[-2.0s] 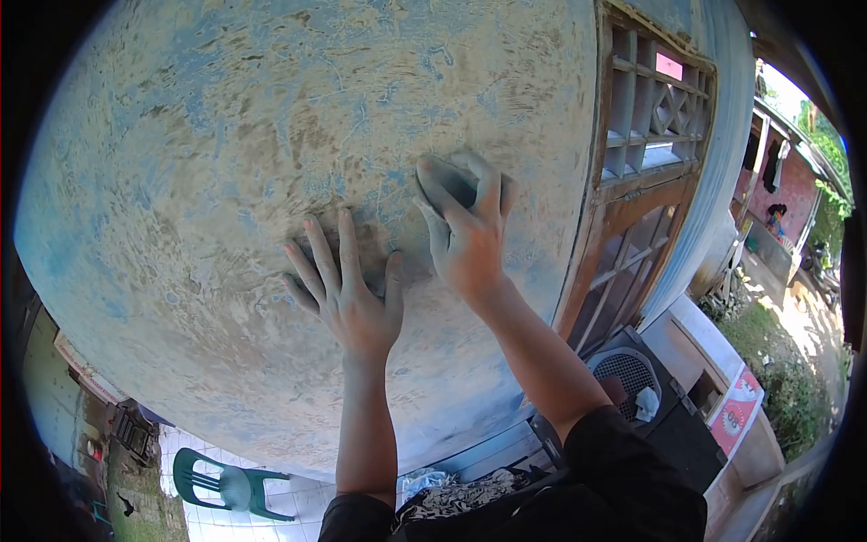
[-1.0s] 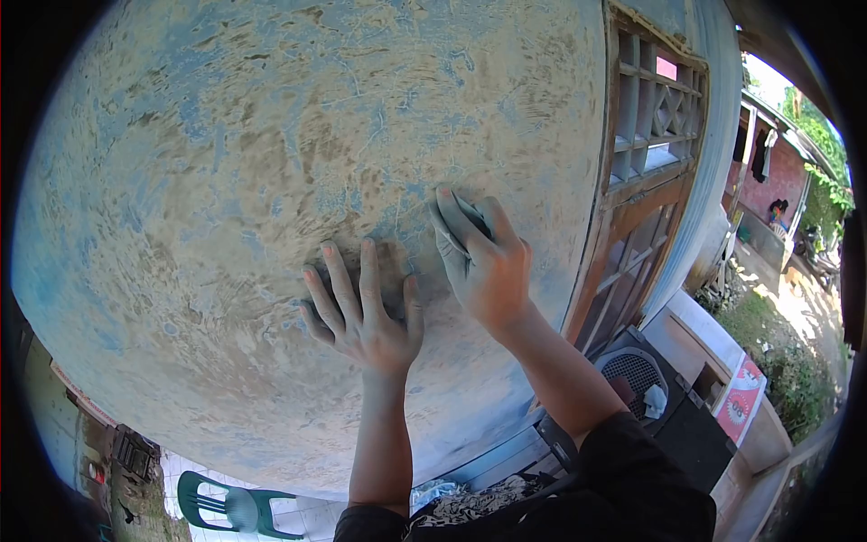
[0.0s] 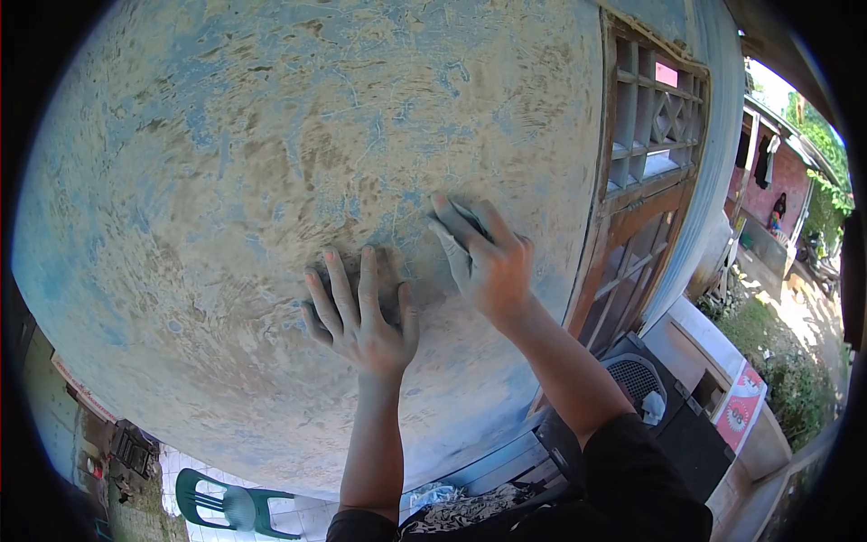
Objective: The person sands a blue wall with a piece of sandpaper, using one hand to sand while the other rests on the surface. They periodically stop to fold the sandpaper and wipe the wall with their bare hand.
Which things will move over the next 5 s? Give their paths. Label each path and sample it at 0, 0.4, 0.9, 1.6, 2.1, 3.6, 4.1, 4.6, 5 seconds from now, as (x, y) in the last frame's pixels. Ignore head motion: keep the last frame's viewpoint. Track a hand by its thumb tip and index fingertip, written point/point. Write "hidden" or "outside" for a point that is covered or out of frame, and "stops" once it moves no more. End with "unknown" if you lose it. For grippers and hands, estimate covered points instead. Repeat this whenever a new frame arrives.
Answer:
folded piece of sandpaper: (458, 225) (466, 210) (439, 209) (447, 204) (453, 224) (454, 234) (449, 214) (432, 201) (439, 209)
left hand: (401, 283)/(364, 250) (401, 284)/(365, 251) (403, 282)/(362, 249) (381, 284)/(356, 244) (379, 285)/(356, 243) (386, 272)/(360, 232) stops
right hand: (433, 230)/(431, 197) (441, 212)/(444, 178) (424, 215)/(425, 182) (422, 212)/(424, 181) (428, 227)/(428, 199) (433, 243)/(423, 211) (432, 224)/(427, 189) (416, 220)/(409, 182) (419, 229)/(414, 194)

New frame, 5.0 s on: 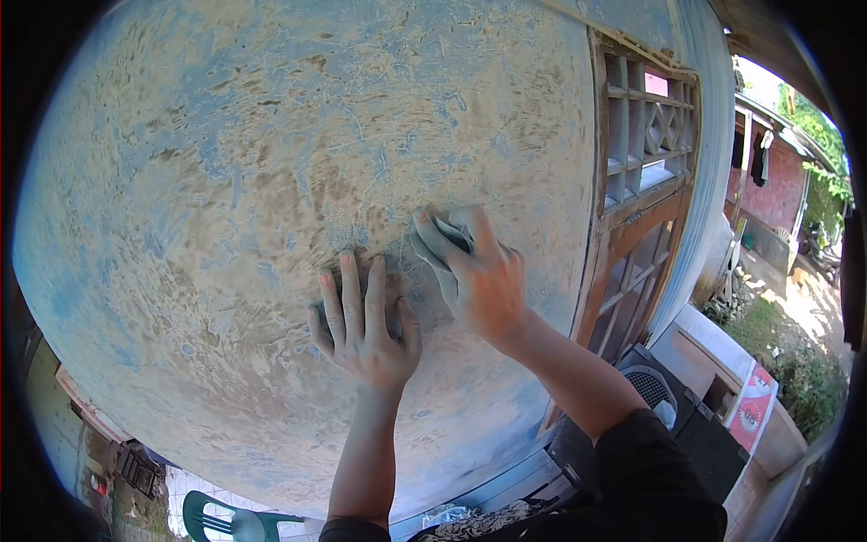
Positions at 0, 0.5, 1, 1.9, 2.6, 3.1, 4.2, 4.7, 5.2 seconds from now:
folded piece of sandpaper: (443, 234) (444, 240) (459, 242) (464, 231) (448, 236) (465, 242) (447, 231) (457, 251) (448, 238)
right hand: (425, 254)/(419, 221) (435, 257)/(416, 225) (454, 250)/(429, 227) (458, 235)/(440, 213) (459, 246)/(425, 231) (466, 248)/(437, 236) (447, 248)/(419, 227) (459, 256)/(426, 243) (452, 242)/(417, 229)

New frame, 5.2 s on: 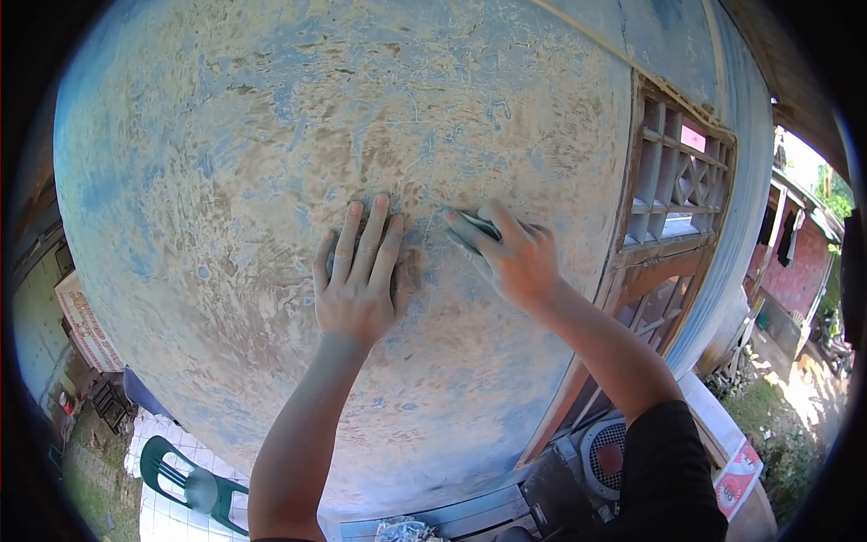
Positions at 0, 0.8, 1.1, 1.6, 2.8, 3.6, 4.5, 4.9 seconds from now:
folded piece of sandpaper: (473, 230) (449, 229) (454, 250) (457, 226) (462, 230) (466, 230) (488, 228) (491, 223)
left hand: (398, 261)/(392, 218) (398, 263)/(391, 221) (398, 263)/(391, 223) (394, 264)/(391, 222) (392, 266)/(389, 226) (388, 271)/(386, 234) stops
right hand: (475, 236)/(447, 215) (436, 244)/(433, 215) (437, 256)/(436, 224) (443, 238)/(436, 206) (451, 249)/(443, 211) (454, 240)/(442, 210) (466, 232)/(467, 226) (483, 229)/(475, 208)

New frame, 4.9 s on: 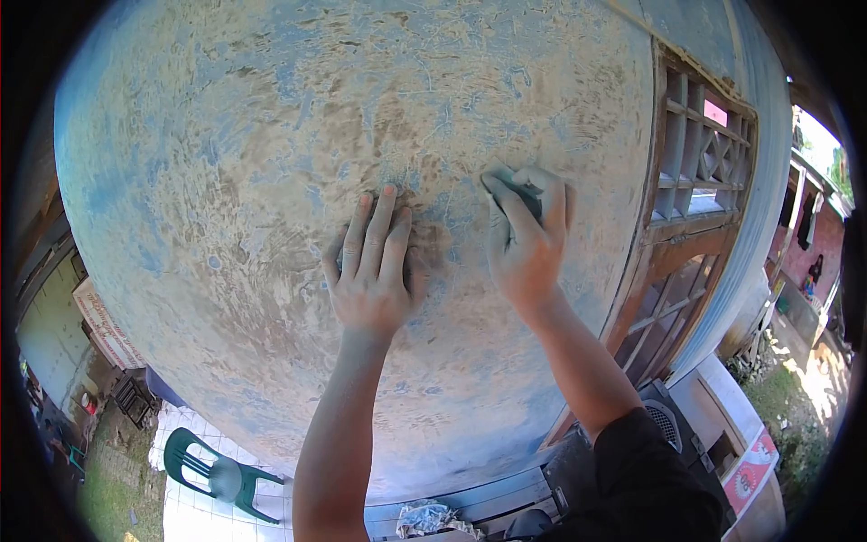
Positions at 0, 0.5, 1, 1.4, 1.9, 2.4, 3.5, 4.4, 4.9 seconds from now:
folded piece of sandpaper: (516, 196) (477, 190) (475, 203) (475, 198) (485, 208) (490, 210) (470, 187) (483, 201) (482, 211)
right hand: (507, 203)/(498, 180) (477, 205)/(466, 170) (473, 218)/(471, 189) (471, 204)/(467, 177) (490, 222)/(483, 198) (485, 224)/(482, 201) (473, 203)/(465, 177) (486, 216)/(480, 188) (480, 225)/(476, 201)

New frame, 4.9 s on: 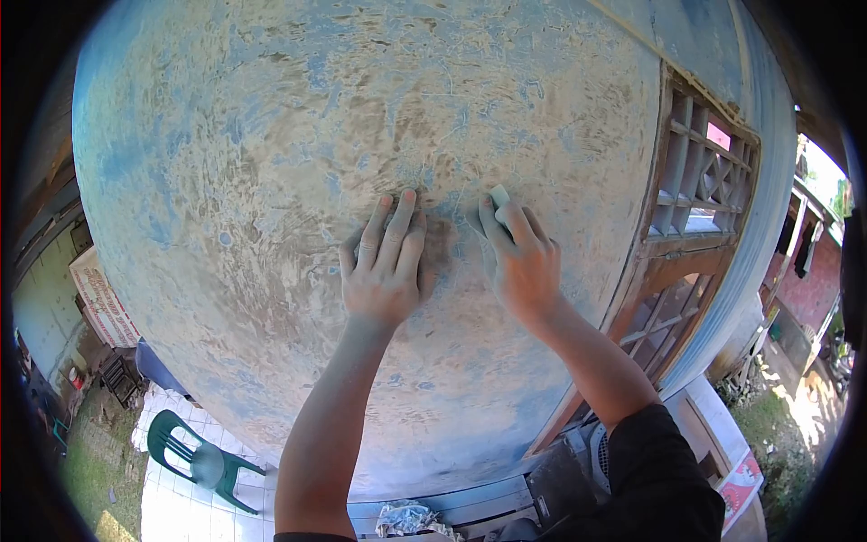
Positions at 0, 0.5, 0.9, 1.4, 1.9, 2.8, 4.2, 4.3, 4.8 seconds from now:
folded piece of sandpaper: (489, 211) (485, 208) (488, 218) (479, 204) (477, 189) (476, 187) (494, 201) (496, 206) (484, 196)
right hand: (486, 225)/(484, 201) (480, 216)/(476, 190) (486, 224)/(486, 203) (477, 214)/(478, 198) (483, 207)/(478, 185) (492, 213)/(491, 202) (503, 222)/(497, 201) (505, 228)/(495, 208) (490, 222)/(486, 206)

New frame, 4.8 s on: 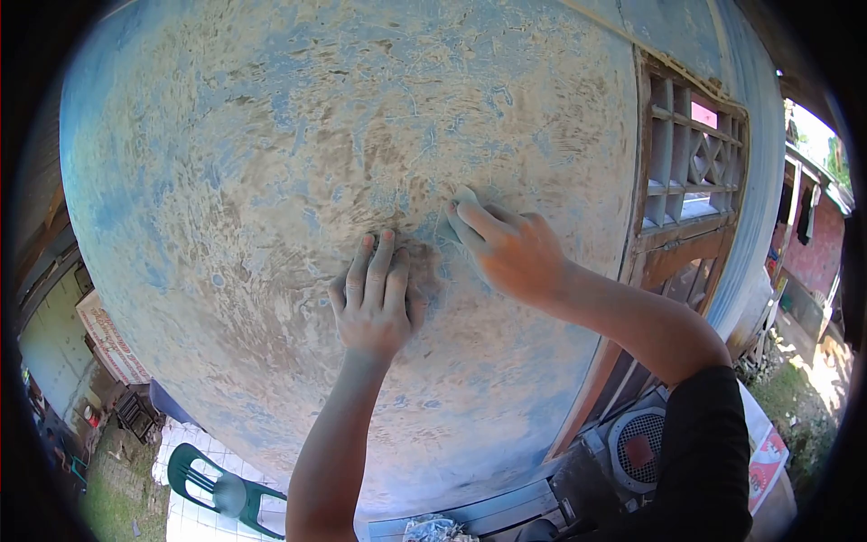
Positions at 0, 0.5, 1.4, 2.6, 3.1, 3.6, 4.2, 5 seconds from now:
folded piece of sandpaper: (463, 213) (463, 207) (457, 205) (443, 232) (436, 236) (455, 245) (470, 256) (447, 263)
right hand: (473, 238)/(466, 223) (472, 232)/(452, 207) (460, 219)/(447, 193) (451, 251)/(440, 214) (441, 259)/(436, 226) (457, 268)/(444, 233) (467, 277)/(457, 244) (431, 276)/(429, 245)

